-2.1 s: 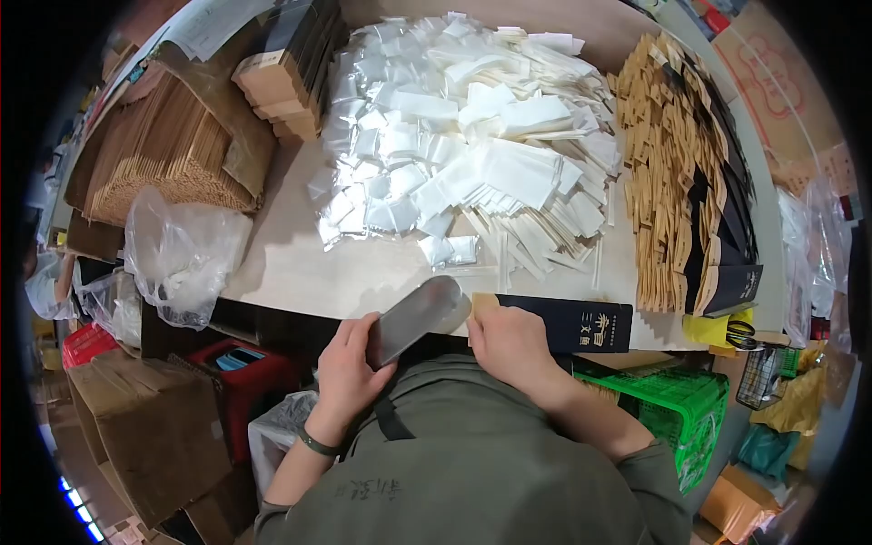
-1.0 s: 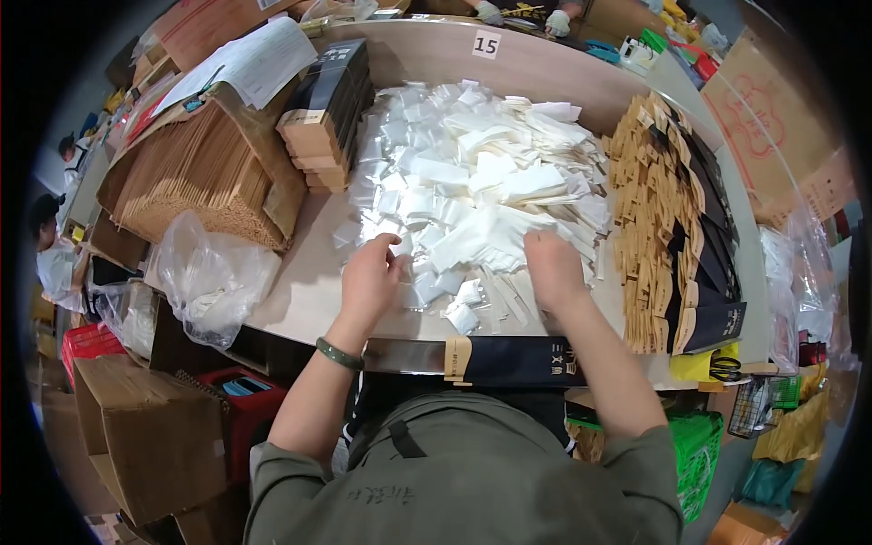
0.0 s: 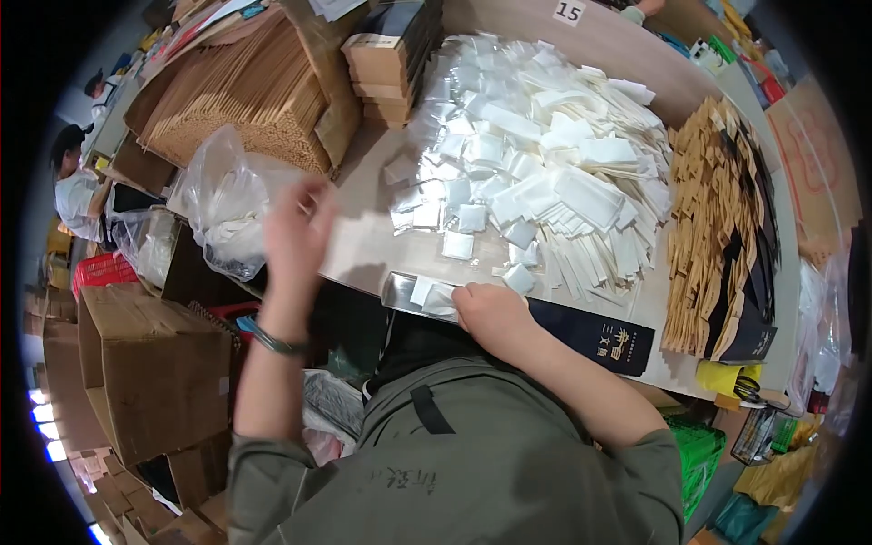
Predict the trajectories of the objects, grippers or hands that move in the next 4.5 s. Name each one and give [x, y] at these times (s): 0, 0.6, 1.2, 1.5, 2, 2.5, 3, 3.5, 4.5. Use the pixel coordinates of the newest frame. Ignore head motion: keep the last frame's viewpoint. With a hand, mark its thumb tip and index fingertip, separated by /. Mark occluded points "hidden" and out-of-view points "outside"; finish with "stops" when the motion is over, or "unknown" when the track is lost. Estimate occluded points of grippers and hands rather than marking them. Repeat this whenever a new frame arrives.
metal scoop: [411, 293] [411, 293] [411, 293] [411, 293] [434, 303] [525, 310] [456, 325] [475, 312] [475, 312]
navy paper sleeve: [565, 328] [575, 337] [578, 338] [570, 339] [626, 324] [781, 248] stops
navy paper sleeve: hidden hidden hidden hidden [630, 354] [596, 340] [582, 339] [564, 337] [564, 337]
pair of wooden chopsticks: hidden [247, 63] [439, 301] [462, 294] hidden hidden hidden hidden hidden
small clear packet: hidden hidden hidden hidden hidden hidden hidden [432, 216] [464, 312]
left hand: [333, 198]/[322, 187] [240, 95]/[243, 82] [382, 292]/[388, 285] [433, 290]/[431, 276] [427, 308]/[424, 279] [500, 366]/[512, 327] [412, 352]/[413, 301] [432, 245]/[434, 207] [452, 299]/[450, 290]
right hand: [463, 310]/[469, 305] [481, 326]/[486, 311] [499, 347]/[510, 323] [493, 346]/[503, 315] [513, 321]/[522, 313] [517, 363]/[527, 338] [503, 330]/[512, 335] [542, 270]/[555, 272] [576, 289]/[578, 281]

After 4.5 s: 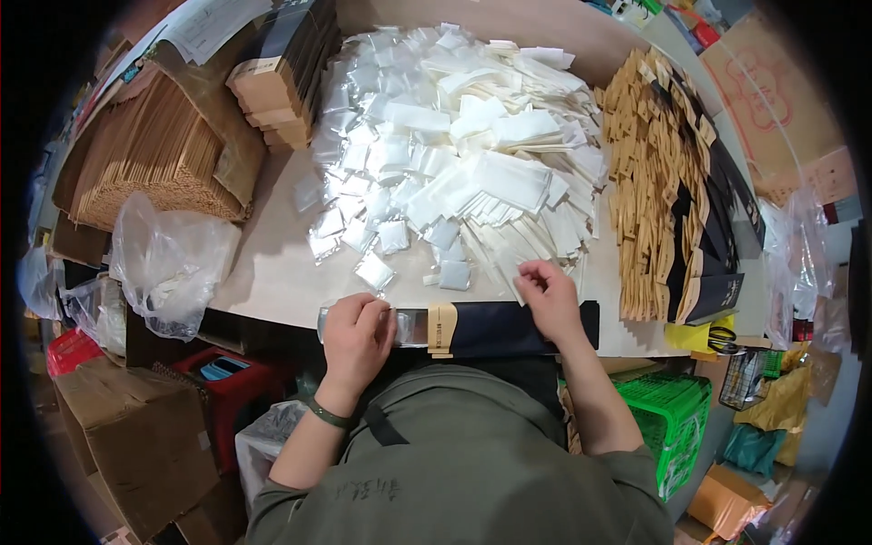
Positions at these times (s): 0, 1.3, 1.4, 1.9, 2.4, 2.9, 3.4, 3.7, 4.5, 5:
metal scoop: [409, 327] [409, 327] [409, 327] [409, 327] [409, 327] [385, 338] [450, 314] [399, 298] [381, 331] [381, 331]
navy paper sleeve: [511, 328] [511, 328] [518, 330] [516, 330] [517, 334] [530, 337] [745, 192] stops
navy paper sleeve: hidden hidden hidden hidden hidden hidden [531, 320] [527, 323] [505, 323] [505, 323]
pair of wooden chopsticks: hidden [150, 138] [233, 243] [411, 315] [401, 309] hidden hidden hidden hidden hidden
small clear packet: hidden hidden hidden hidden hidden hidden hidden hidden [369, 259] [322, 259]
paper-wrapped toothpick: [515, 285] [381, 313] [382, 321] hidden hidden hidden hidden hidden hidden hidden
left hand: [387, 314]/[382, 307] [146, 187]/[150, 180] [211, 286]/[221, 288] [376, 313]/[378, 304] [380, 310]/[370, 284] [364, 343]/[361, 309] [438, 371]/[437, 345] [390, 356]/[370, 329] [372, 279]/[373, 245] [340, 276]/[341, 269]
right hand: [516, 277]/[517, 268] [407, 322]/[413, 317] [428, 335]/[432, 317] [443, 353]/[452, 328] [439, 354]/[445, 324] [411, 354]/[412, 345] [495, 348]/[495, 319] [444, 350]/[461, 338] [502, 278]/[511, 268] [518, 223]/[523, 219]

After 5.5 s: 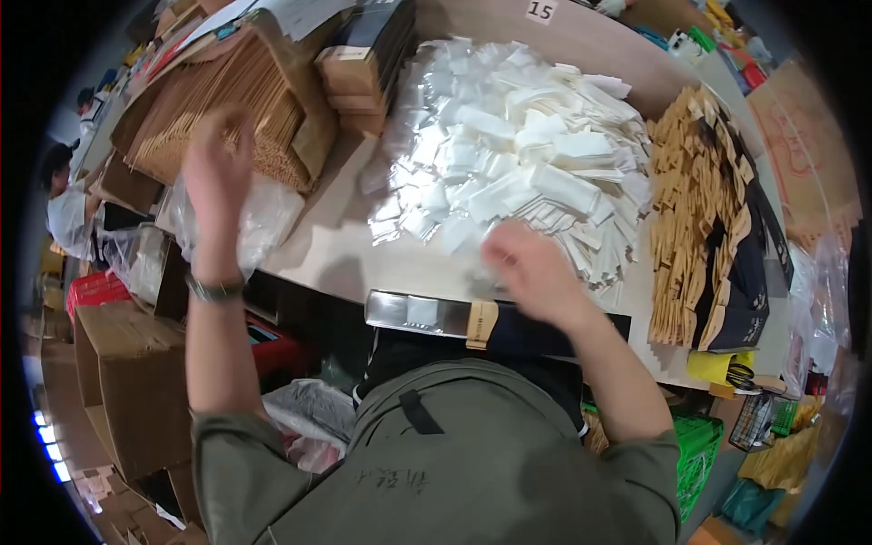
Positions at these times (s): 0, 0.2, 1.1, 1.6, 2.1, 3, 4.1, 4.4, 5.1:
metal scoop: [416, 313] [416, 313] [416, 313] [416, 313] [437, 243] [423, 340] [418, 316] stops
navy paper sleeve: [538, 335] [538, 335] [555, 335] [555, 345] [776, 233] [763, 213] hidden hidden hidden
small clear packet: hidden hidden hidden hidden hidden hidden [421, 294] [424, 314] hidden
white folded napkin: [470, 238] [414, 311] [420, 310] hidden hidden hidden hidden hidden hidden
white folded napkin: hidden hidden hidden hidden hidden hidden hidden [514, 208] [426, 323]
left hand: [267, 132]/[259, 121] [259, 106]/[256, 104] [369, 307]/[371, 300] [459, 330]/[458, 294] [424, 306]/[411, 302] [391, 365]/[412, 311] [409, 291]/[407, 284] [356, 232]/[347, 208] [213, 140]/[214, 132]
right hand: [487, 267]/[490, 261] [440, 320]/[438, 317] [479, 355]/[488, 334] [475, 349]/[479, 318] [697, 178]/[704, 187] [462, 338]/[471, 339] [573, 204]/[570, 204] [510, 235]/[516, 237] [450, 335]/[455, 323]

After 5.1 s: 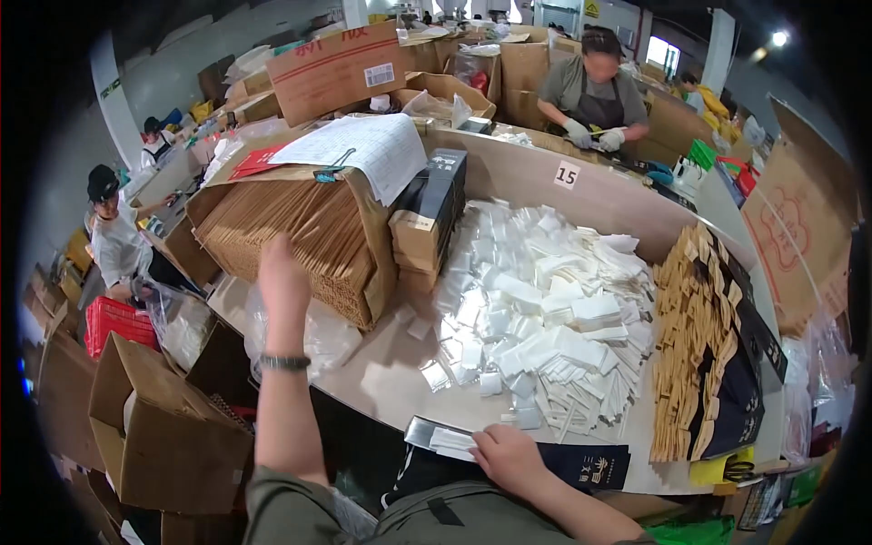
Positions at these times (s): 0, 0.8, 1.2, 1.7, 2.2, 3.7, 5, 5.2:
metal scoop: [429, 436] [429, 436] [429, 436] [461, 382] [467, 438] [503, 428] stops
navy paper sleeve: [561, 465] [566, 458] [567, 457] [743, 314] [744, 331] hidden hidden hidden
navy paper sleeve: hidden hidden hidden [557, 450] [567, 459] [560, 460] stops
pair of wooden chopsticks: [308, 232] [465, 436] hidden hidden hidden hidden hidden hidden
pair of wooden chopsticks: hidden hidden hidden hidden hidden hidden [427, 419] [478, 437]
white folded napkin: hidden hidden hidden hidden hidden [570, 327] [479, 431] [479, 431]
left hand: [287, 254]/[287, 246] [440, 430]/[433, 422] [476, 451]/[477, 422] [460, 442]/[454, 429] [437, 467]/[428, 433] [459, 425]/[461, 409] [374, 400]/[376, 398] [446, 427]/[451, 421]
right hand: [473, 454]/[478, 443] [493, 472]/[498, 439] [490, 464]/[493, 442] [660, 322]/[665, 322] [496, 463]/[508, 463] [578, 343]/[577, 339] [508, 469]/[519, 455] [500, 471]/[511, 452]

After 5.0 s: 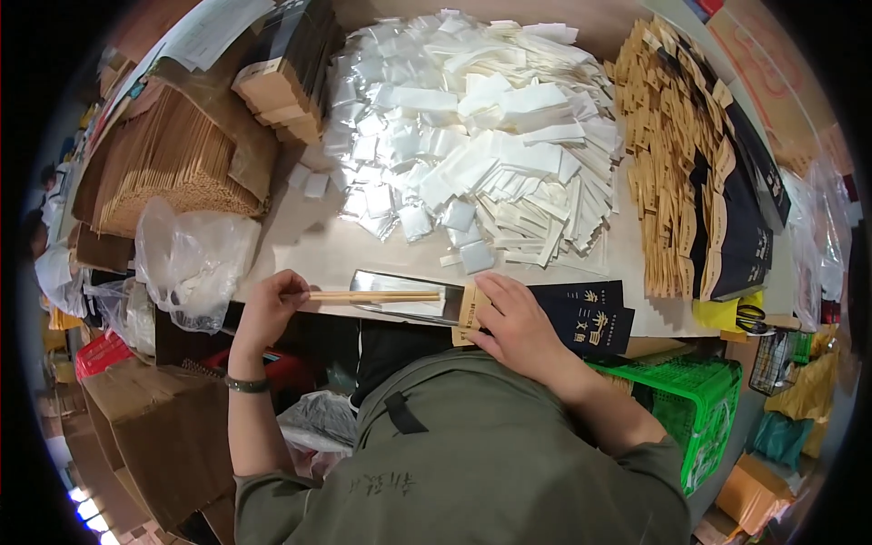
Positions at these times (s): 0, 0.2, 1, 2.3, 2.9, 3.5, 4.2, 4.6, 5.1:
metal scoop: [406, 297] [406, 297] [439, 280] [391, 306] [391, 306] [391, 306] [391, 306] [391, 306] [422, 303]
navy paper sleeve: [552, 322] [543, 322] [652, 242] [761, 162] hidden hidden hidden hidden hidden
navy paper sleeve: [565, 294] [565, 294] [565, 294] [565, 294] [565, 294] [565, 294] [544, 308] [536, 315] [546, 324]
pair of wooden chopsticks: [371, 296] [432, 302] hidden hidden hidden hidden hidden hidden hidden
pair of wooden chopsticks: hidden hidden hidden hidden hidden hidden [289, 241] [428, 303] hidden
small clear packet: hidden hidden hidden hidden [372, 262] [406, 303] hidden hidden hidden
white folded napkin: hidden hidden hidden hidden [537, 168] [425, 236] [397, 298] hidden hidden
left hand: [306, 296]/[308, 293] [392, 300]/[395, 292] [393, 308]/[372, 282] [373, 273]/[361, 225] [365, 271]/[370, 260] [176, 146]/[174, 137] [254, 293]/[258, 288] [390, 302]/[394, 296] [427, 328]/[416, 281]
right hand: [476, 336]/[484, 317] [468, 340]/[474, 315] [518, 247]/[531, 236] [504, 260]/[516, 259] [549, 193]/[554, 192] [446, 259]/[463, 252] [453, 330]/[460, 304] [455, 342]/[459, 314] [466, 341]/[447, 305]

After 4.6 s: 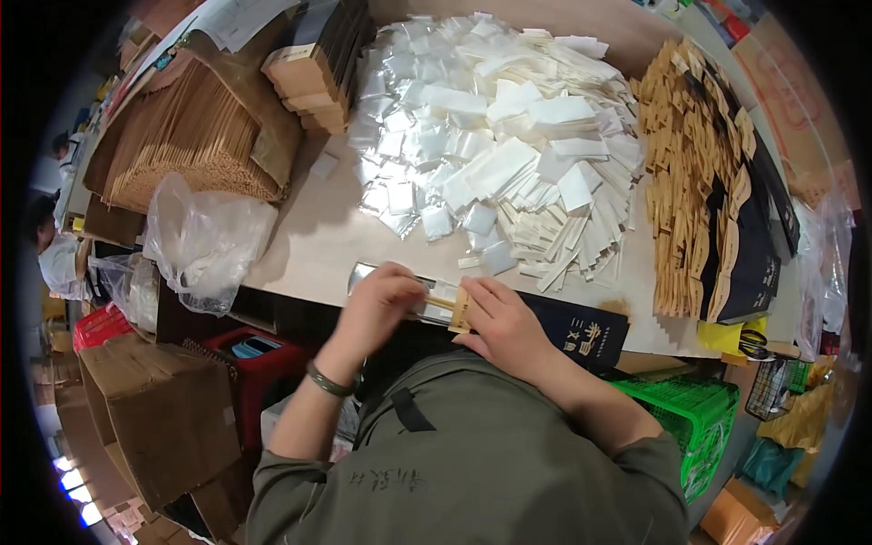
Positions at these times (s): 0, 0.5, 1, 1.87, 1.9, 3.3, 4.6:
metal scoop: [431, 300] [445, 302] [446, 261] [424, 337] [429, 331] [383, 309] [383, 309]
navy paper sleeve: [548, 323] [559, 333] [764, 207] hidden hidden hidden hidden
white folded napkin: hidden hidden hidden hidden hidden [482, 251] [433, 317]
left hand: [403, 299]/[408, 292] [439, 327]/[433, 279] [438, 337]/[432, 313] [381, 368]/[396, 314] [392, 359]/[408, 306] [465, 255]/[468, 243] [431, 345]/[442, 326]
right hand: [465, 343]/[472, 316] [476, 343]/[462, 306] [615, 232]/[621, 235] [474, 323]/[482, 325] [467, 321]/[475, 322] [501, 281]/[501, 280] [465, 297]/[466, 296]

